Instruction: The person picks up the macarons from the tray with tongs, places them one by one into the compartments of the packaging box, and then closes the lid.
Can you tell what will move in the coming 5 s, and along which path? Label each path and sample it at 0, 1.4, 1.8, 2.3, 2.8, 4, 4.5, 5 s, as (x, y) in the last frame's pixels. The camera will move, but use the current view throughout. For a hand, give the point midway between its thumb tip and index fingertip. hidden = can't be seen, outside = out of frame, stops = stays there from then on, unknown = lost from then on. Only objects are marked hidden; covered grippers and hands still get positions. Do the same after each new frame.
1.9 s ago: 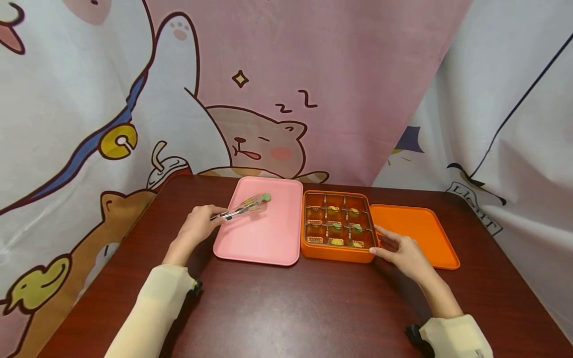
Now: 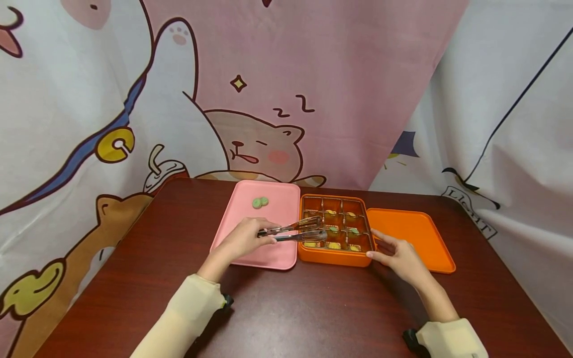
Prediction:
metal tongs: (284, 233) (241, 208) (234, 210) (233, 215) (238, 211) (282, 219) (281, 213) (260, 204)
green macaron: (256, 203) hidden hidden (258, 205) (262, 198) (307, 210) (312, 227) (312, 227)
left hand: (286, 234) (242, 210) (237, 211) (236, 215) (239, 214) (285, 222) (284, 216) (265, 207)

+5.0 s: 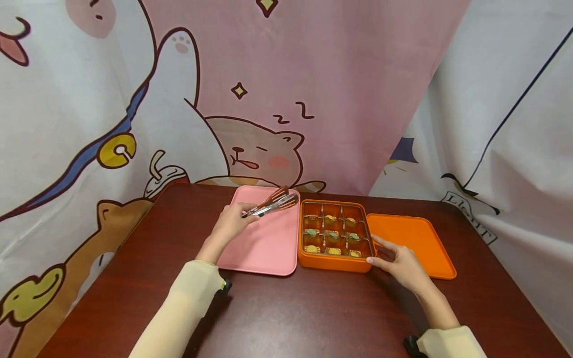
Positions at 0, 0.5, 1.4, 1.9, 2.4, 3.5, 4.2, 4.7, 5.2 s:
metal tongs: (261, 209) (246, 211) (240, 217) (241, 214) (255, 209) (282, 213) (263, 210) (233, 222) (224, 229)
green macaron: hidden hidden (265, 205) (265, 199) (282, 194) (312, 216) stops
left hand: (265, 212) (252, 213) (246, 220) (245, 217) (260, 212) (288, 215) (269, 213) (235, 222) (231, 230)

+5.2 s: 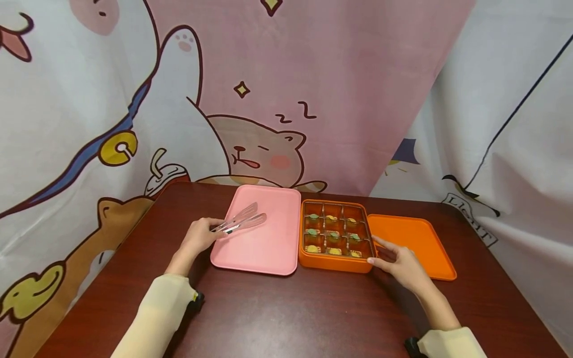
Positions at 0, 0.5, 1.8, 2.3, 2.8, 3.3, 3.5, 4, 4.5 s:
left hand: (232, 229) (228, 231) (221, 229) (228, 218) (251, 208) (299, 202) (329, 209) (401, 251) (419, 276)

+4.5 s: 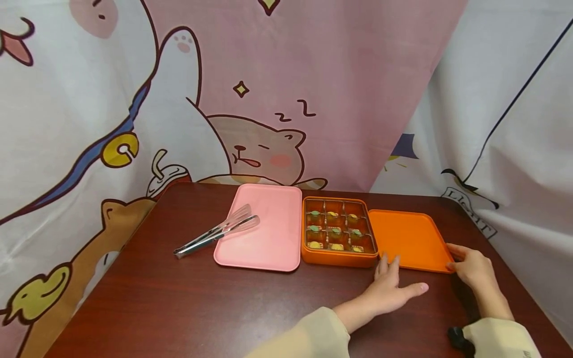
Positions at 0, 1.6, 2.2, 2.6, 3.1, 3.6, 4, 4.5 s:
orange box lid: (412, 240) (421, 229) (366, 198) (356, 196) (338, 211) (340, 217) (340, 222) hidden
left hand: (421, 269) (387, 239) (325, 209) (307, 201) (302, 200) (313, 210) (314, 218) unknown
right hand: (458, 255) (467, 244) (409, 215) (399, 202) (381, 206) (380, 214) (379, 220) unknown

